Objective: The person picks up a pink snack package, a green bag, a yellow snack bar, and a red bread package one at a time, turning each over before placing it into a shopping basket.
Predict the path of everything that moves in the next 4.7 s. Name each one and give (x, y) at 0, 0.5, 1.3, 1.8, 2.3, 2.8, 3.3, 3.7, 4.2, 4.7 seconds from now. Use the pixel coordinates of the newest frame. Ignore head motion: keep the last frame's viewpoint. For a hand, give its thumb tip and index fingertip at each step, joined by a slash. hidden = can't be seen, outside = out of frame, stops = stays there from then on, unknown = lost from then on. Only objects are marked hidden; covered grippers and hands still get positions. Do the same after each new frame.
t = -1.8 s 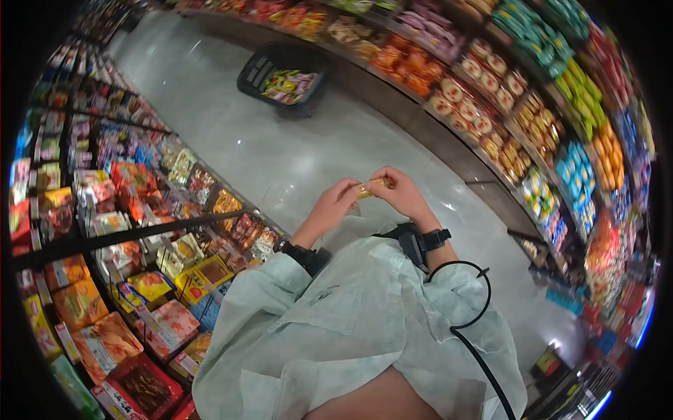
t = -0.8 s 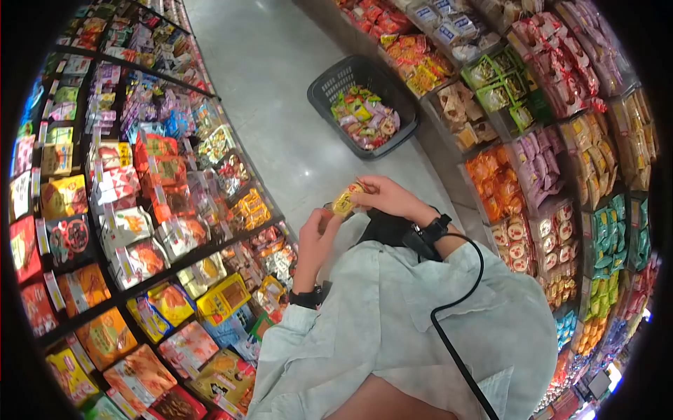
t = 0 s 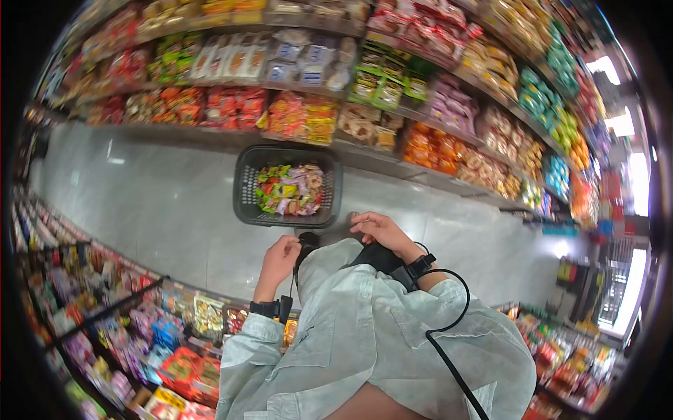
yellow snack bar with red ends: hidden hidden hidden hidden hidden hidden (542, 177) (549, 174) (543, 188) (545, 225)
left hand: (297, 247)/(296, 242) (348, 226)/(347, 222) (471, 255)/(468, 251) (517, 208)/(513, 205) (504, 179)/(501, 177) (522, 187)/(519, 185) (522, 185)/(519, 183) (510, 182)/(507, 180) (539, 182)/(535, 182) (541, 232)/(540, 223)
right hand: (361, 226)/(355, 223) (416, 255)/(411, 251) (485, 278)/(485, 280) (527, 248)/(529, 248) (543, 196)/(542, 197) (546, 179)/(542, 179) (547, 177)/(541, 177) (550, 181)/(545, 178) (553, 198)/(546, 195) (552, 237)/(548, 228)

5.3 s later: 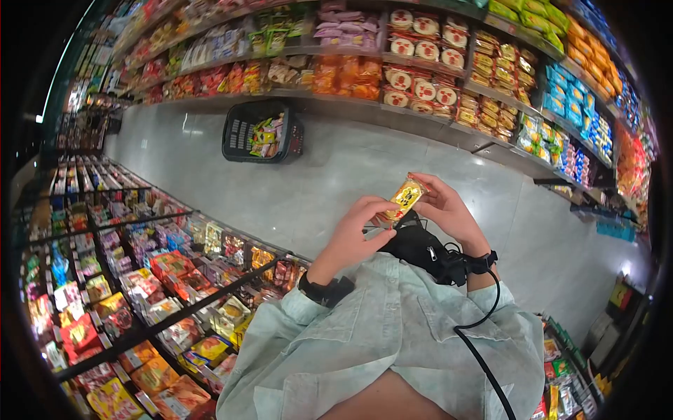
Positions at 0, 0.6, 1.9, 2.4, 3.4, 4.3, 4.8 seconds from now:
yellow snack bar with red ends: (405, 198) (252, 275) (199, 182) (189, 144) hidden hidden hidden
left hand: (389, 232)/(396, 207) (245, 288)/(245, 275) (206, 193)/(204, 187) (189, 153)/(189, 143) (187, 180)/(200, 179) (269, 244)/(276, 247) (388, 119)/(387, 125)
right hand: (415, 205)/(411, 175) (264, 280)/(265, 263) (196, 182)/(192, 173) (191, 144)/(190, 131) (209, 121)/(212, 118) (331, 251)/(329, 251) (432, 256)/(429, 256)

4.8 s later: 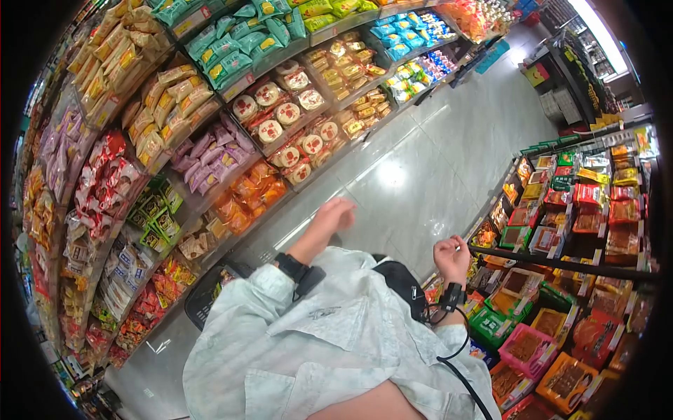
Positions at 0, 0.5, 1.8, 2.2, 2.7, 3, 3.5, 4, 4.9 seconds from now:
yellow snack bar with red ends: hidden hidden (437, 106) (429, 265) (390, 300) (322, 320) (268, 320) (244, 379) (178, 367)
left hand: (348, 200)/(352, 205) (308, 140)/(313, 142) (393, 237)/(395, 235) (437, 269)/(423, 259) (394, 300)/(384, 293) (330, 321)/(323, 318) (277, 321)/(271, 323) (249, 384)/(242, 381) (190, 367)/(192, 362)
right hand: (458, 235)/(458, 237) (412, 98)/(414, 99) (455, 102)/(439, 109) (452, 259)/(444, 252) (409, 299)/(391, 295) (330, 314)/(314, 315) (274, 318)/(261, 319) (255, 377)/(241, 374) (179, 360)/(177, 359)

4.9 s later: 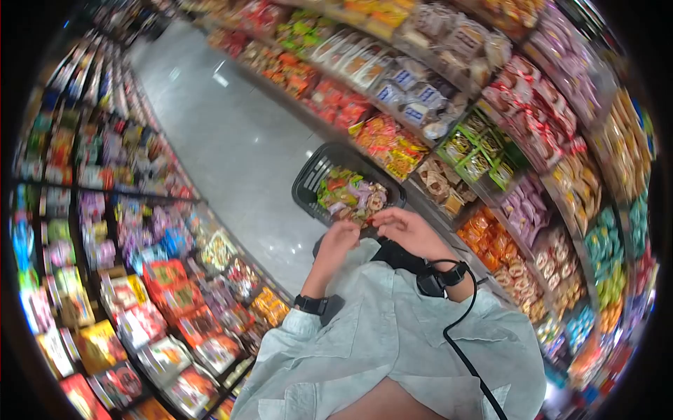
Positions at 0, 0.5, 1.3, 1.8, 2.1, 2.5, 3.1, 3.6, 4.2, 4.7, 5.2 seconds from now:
yellow snack bar with red ends: hidden hidden hidden hidden hidden hidden hidden (569, 303) (530, 389) outside outside
left hand: (356, 232)/(357, 230) (348, 244)/(350, 243) (307, 269)/(302, 271) (377, 302)/(373, 300) (376, 287)/(369, 287) (518, 309)/(515, 308) (448, 316)/(445, 314) (455, 350)/(451, 349) (514, 392)/(518, 383) outside outside
right hand: (383, 231)/(376, 220) (381, 269)/(383, 259) outside (361, 388)/(359, 385) (372, 396)/(368, 393) (423, 402)/(419, 401) (558, 336)/(556, 337) (563, 308)/(569, 301) (527, 396)/(533, 386) outside outside

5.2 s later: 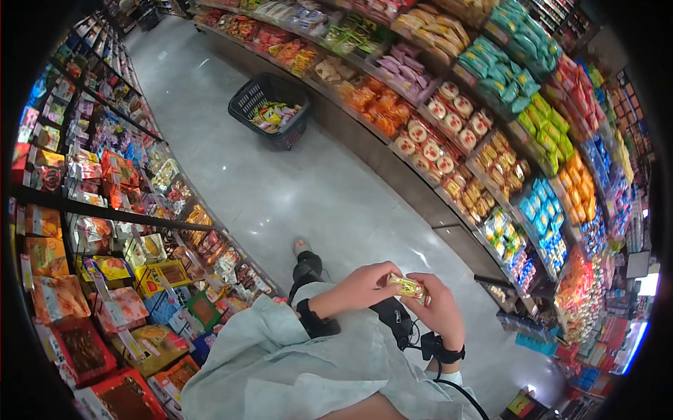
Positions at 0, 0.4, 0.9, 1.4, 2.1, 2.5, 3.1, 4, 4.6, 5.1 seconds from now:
yellow snack bar with red ends: (407, 287) (279, 208) (222, 136) (219, 85) hidden hidden hidden hidden hidden hidden
left hand: (396, 288)/(397, 276) (273, 206)/(277, 199) (218, 151)/(218, 155) (211, 96)/(212, 98) (223, 51)/(229, 52) (239, 66)/(245, 69) (251, 139)/(257, 142) (427, 164)/(428, 166) (452, 140)/(450, 140) (467, 154)/(464, 153)
right hand: (404, 299)/(411, 277) (273, 221)/(277, 197) (219, 129)/(219, 120) (221, 77)/(221, 74) (248, 37)/(255, 33) (261, 26)/(271, 24) (223, 128)/(230, 125) (433, 184)/(438, 186) (505, 159)/(503, 159) (511, 159)/(506, 155)

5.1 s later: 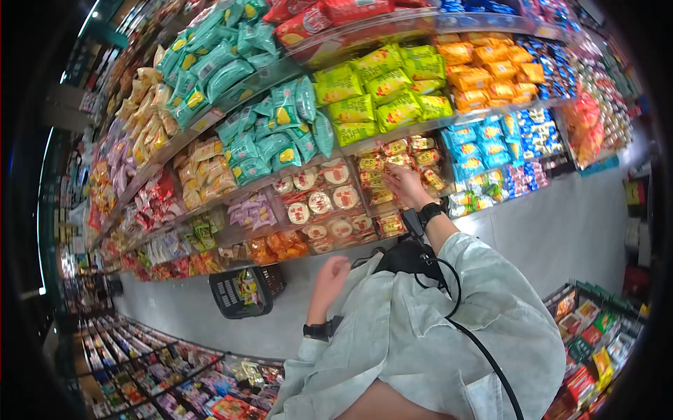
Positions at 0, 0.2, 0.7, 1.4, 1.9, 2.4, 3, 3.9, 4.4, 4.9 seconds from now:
yellow snack bar with red ends: (391, 174) (402, 187) (387, 318) (393, 392) (355, 406) (282, 408) (230, 381) hidden hidden hidden
left hand: (347, 267)/(346, 261) (362, 267)/(358, 254) (388, 325)/(391, 311) (387, 392)/(390, 381) (353, 406)/(353, 395) (286, 411)/(281, 402) (233, 384)/(231, 378) (194, 344)/(193, 339) (198, 338)/(199, 334) (243, 368)/(245, 363)
right hand: (393, 168)/(387, 163) (417, 192)/(406, 186) (415, 327)/(404, 316) (402, 392)/(392, 388) (355, 405)/(344, 399) (281, 410)/(277, 403) (221, 379)/(221, 374) (190, 333)/(191, 329) (204, 349)/(205, 344) (256, 375)/(257, 370)

